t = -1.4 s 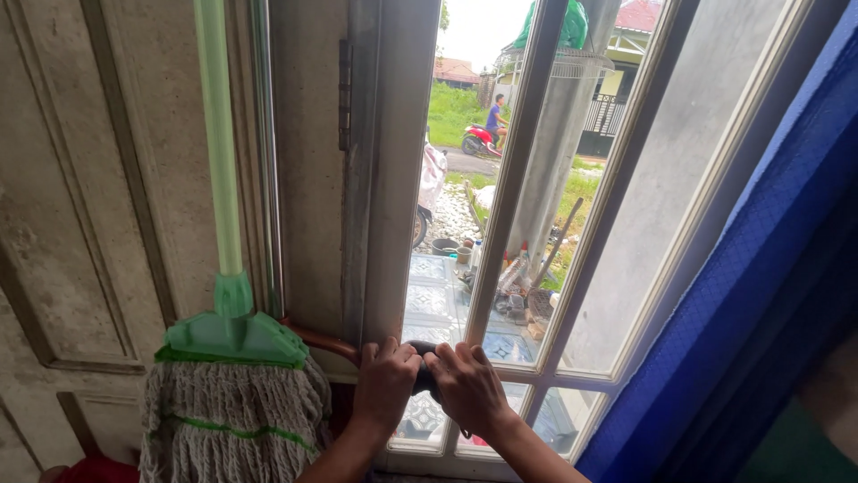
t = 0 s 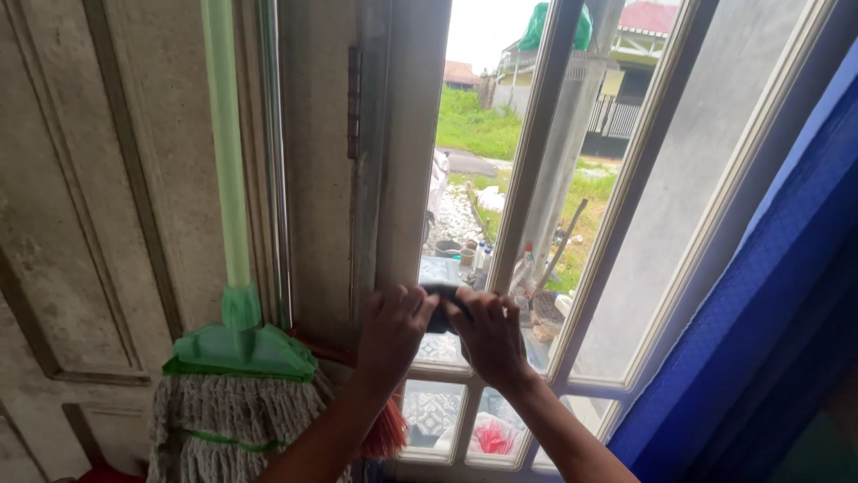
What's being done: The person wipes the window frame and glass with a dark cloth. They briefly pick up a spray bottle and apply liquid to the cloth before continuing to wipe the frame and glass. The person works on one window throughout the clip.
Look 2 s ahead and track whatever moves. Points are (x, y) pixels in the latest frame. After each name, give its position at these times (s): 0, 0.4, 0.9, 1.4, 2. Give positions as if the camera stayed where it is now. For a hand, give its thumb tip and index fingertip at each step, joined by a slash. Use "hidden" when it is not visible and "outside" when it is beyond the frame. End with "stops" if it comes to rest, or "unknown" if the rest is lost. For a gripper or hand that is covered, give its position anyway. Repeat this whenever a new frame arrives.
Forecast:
dark cloth: (441, 307) (447, 242) (453, 199) (448, 304) (452, 85)
left hand: (433, 306)/(427, 306) (426, 234)/(421, 235) (439, 199)/(434, 203) (416, 296)/(436, 287) (405, 138)/(420, 108)
right hand: (467, 322)/(445, 303) (480, 267)/(465, 243) (466, 220)/(460, 200) (463, 308)/(467, 305) (449, 115)/(449, 82)

